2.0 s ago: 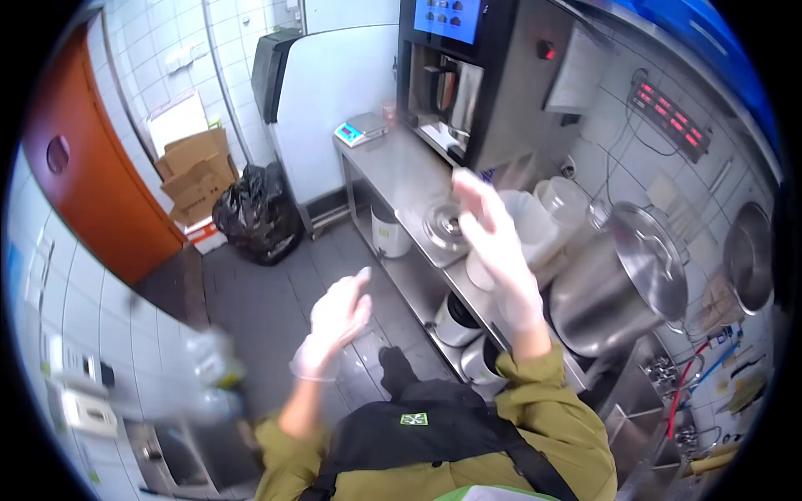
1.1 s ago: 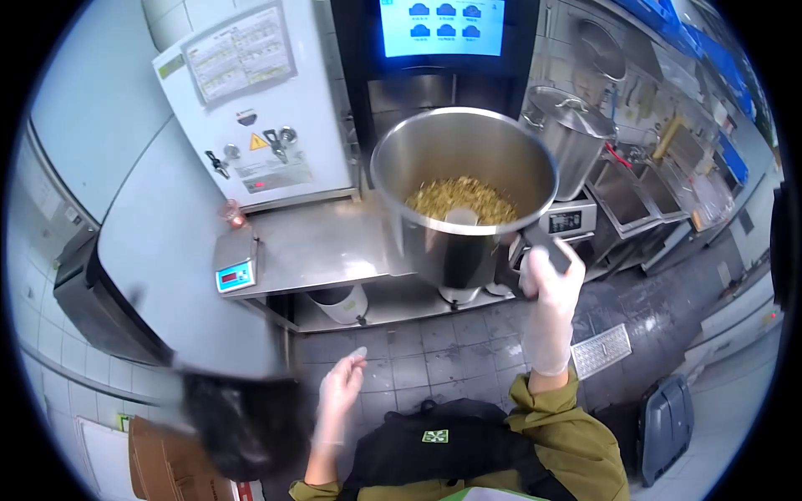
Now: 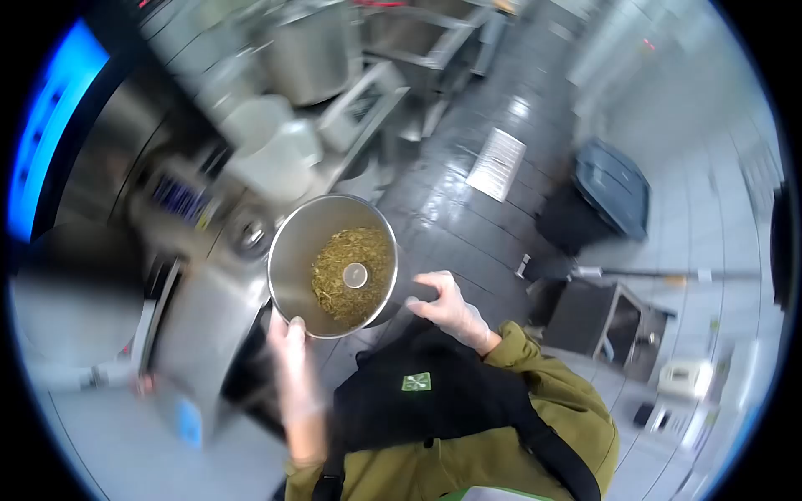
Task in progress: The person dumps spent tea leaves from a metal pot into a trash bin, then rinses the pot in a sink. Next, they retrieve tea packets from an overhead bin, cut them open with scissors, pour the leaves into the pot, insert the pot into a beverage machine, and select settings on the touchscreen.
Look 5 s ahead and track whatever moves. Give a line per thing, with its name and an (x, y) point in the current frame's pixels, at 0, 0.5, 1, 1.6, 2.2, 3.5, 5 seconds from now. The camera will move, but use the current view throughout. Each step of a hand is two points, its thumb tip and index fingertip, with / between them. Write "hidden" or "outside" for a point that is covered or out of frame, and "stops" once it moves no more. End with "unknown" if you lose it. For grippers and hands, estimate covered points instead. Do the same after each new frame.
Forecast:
steel pot with black handle: (335, 266) (586, 135) (638, 147) (645, 163) (629, 161) (637, 179) (653, 160)
gray trash bin lid: (613, 188) (613, 188) (613, 188) (613, 188) (614, 184) (686, 181) (688, 170)
left hand: (300, 318)/(291, 291) (434, 137)/(428, 134) (553, 79)/(553, 82) (590, 107)/(587, 110) (597, 128)/(594, 132) (688, 138)/(684, 145) (684, 134)/(681, 141)
right hand: (408, 303)/(413, 282) (588, 200)/(588, 202) (636, 172)/(630, 177) (631, 154)/(624, 157) (620, 133)/(612, 124) (612, 171)/(615, 172) (637, 171)/(639, 174)

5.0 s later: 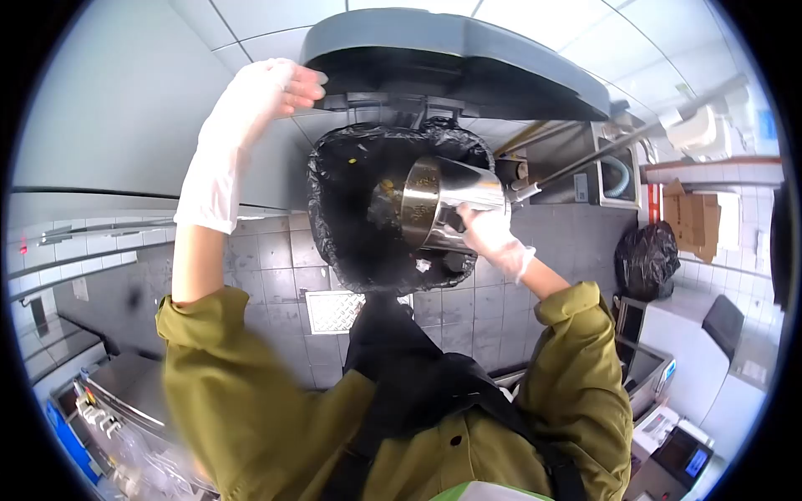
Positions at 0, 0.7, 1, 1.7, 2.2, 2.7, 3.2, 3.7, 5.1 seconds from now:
steel pot with black handle: (451, 204) (570, 423) outside outside outside outside outside outside outside
gray trash bin lid: (457, 63) (504, 172) (377, 343) hidden hidden hidden hidden hidden hidden
left hand: (288, 68)/(316, 79) (333, 231)/(355, 198) (417, 369)/(429, 343) outside outside outside outside outside outside
right hand: (461, 222)/(464, 215) (535, 465)/(543, 466) outside outside outside outside outside outside (274, 498)/(271, 496)

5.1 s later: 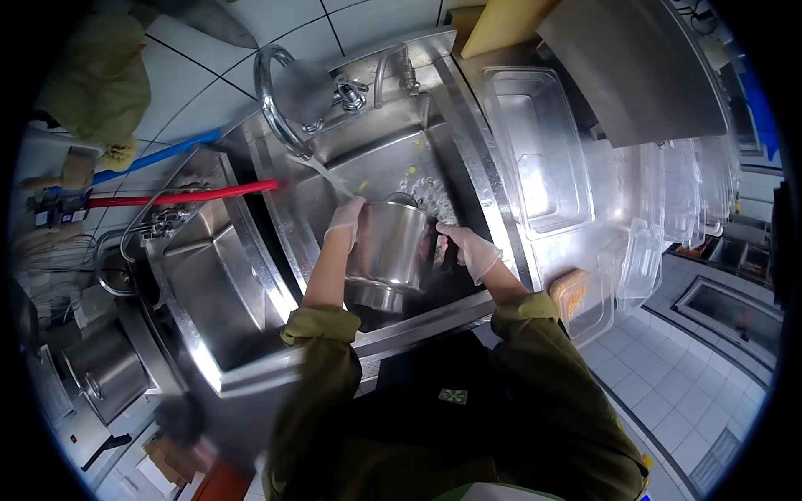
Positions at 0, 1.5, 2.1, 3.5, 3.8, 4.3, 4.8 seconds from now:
steel pot with black handle: (387, 248) (377, 181) (389, 195) (352, 185) (350, 192) (397, 204) (396, 260)
left hand: (360, 196)/(367, 205) (314, 174)/(324, 169) (337, 179)/(338, 170) (302, 208)/(305, 200) (290, 214)/(299, 204) (345, 207)/(345, 204) (370, 200)/(374, 206)
right hand: (440, 228)/(445, 244) (397, 193)/(391, 202) (443, 234)/(433, 228) (347, 184)/(354, 199) (323, 193)/(337, 197) (461, 224)/(454, 233) (450, 243)/(457, 251)

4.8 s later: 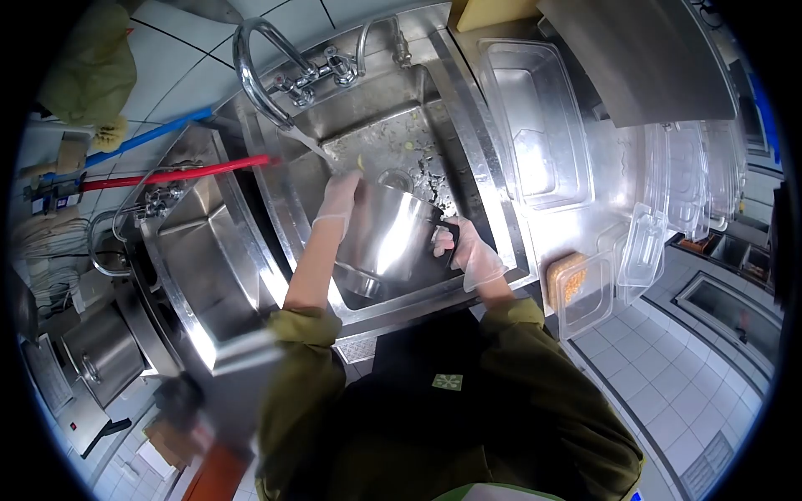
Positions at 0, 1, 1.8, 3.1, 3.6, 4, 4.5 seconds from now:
steel pot with black handle: (386, 235) (365, 167) (375, 173) (333, 183) (401, 235) (402, 229) (399, 204)
left hand: (360, 173)/(365, 180) (329, 193)/(329, 180) (324, 200)/(324, 188) (326, 225)/(321, 224) (369, 182)/(362, 188) (396, 171)/(395, 173) (343, 207)/(342, 209)
right hand: (443, 219)/(450, 228) (425, 219)/(425, 198) (434, 216)/(430, 199) (409, 163)/(401, 158) (455, 220)/(450, 221) (452, 232)/(447, 240) (439, 245)/(435, 252)

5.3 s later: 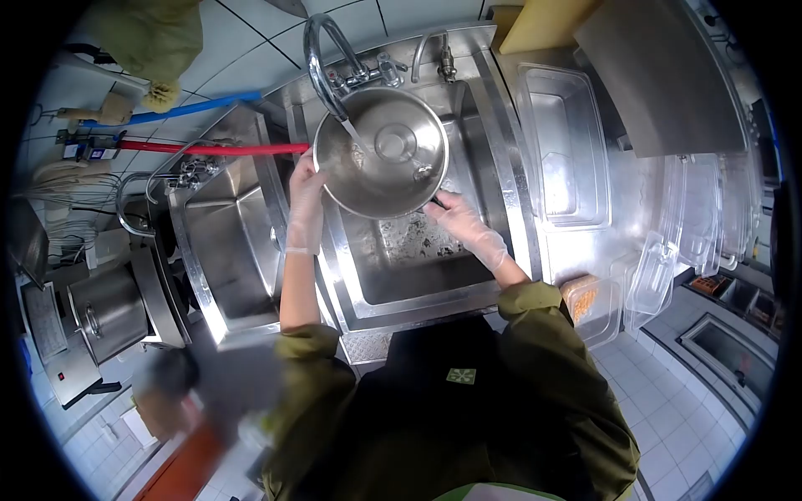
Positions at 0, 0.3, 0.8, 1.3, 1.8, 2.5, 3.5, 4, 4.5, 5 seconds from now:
steel pot with black handle: (381, 153) (410, 155) (433, 183) (429, 247) (371, 302) (282, 426) (210, 449) (233, 448) (225, 452) (236, 458)
left hand: (327, 170)/(318, 176) (335, 144)/(337, 147) (423, 60)/(427, 58) (406, 191)/(407, 189) (236, 396)/(229, 373) unknown
right hand: (425, 206)/(419, 196) (429, 168)/(421, 175) (414, 204)/(411, 212) (438, 160)/(436, 174) (384, 293)/(387, 296) (297, 461)/(297, 436) (228, 474)/(220, 458) (254, 474)/(245, 454) (249, 479)/(241, 463) (256, 480)/(250, 467)

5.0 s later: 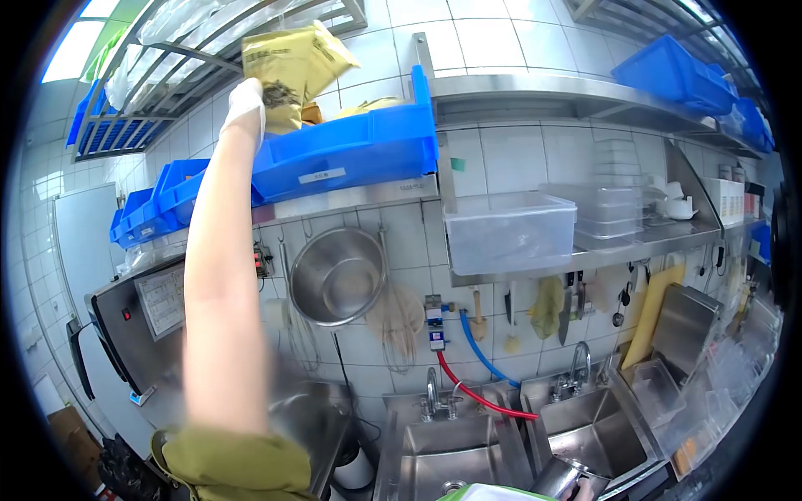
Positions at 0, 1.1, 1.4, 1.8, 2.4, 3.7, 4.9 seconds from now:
steel pot with black handle: (568, 480) (555, 472) (557, 471) (548, 464) (547, 467) (543, 481) outside
bunch of yellow tea packets: (294, 73) (350, 94) (344, 106) (350, 99) (341, 105) (304, 64) hidden
left hand: (269, 84)/(277, 81) (352, 81)/(339, 76) (341, 117)/(334, 93) (347, 117)/(353, 97) (338, 128)/(338, 119) (299, 55)/(303, 57) unknown
right hand: (594, 476)/(581, 480) (577, 472)/(565, 476) (573, 467)/(560, 471) (570, 464)/(557, 465) (568, 465)/(554, 464) (556, 479)/(547, 483) outside

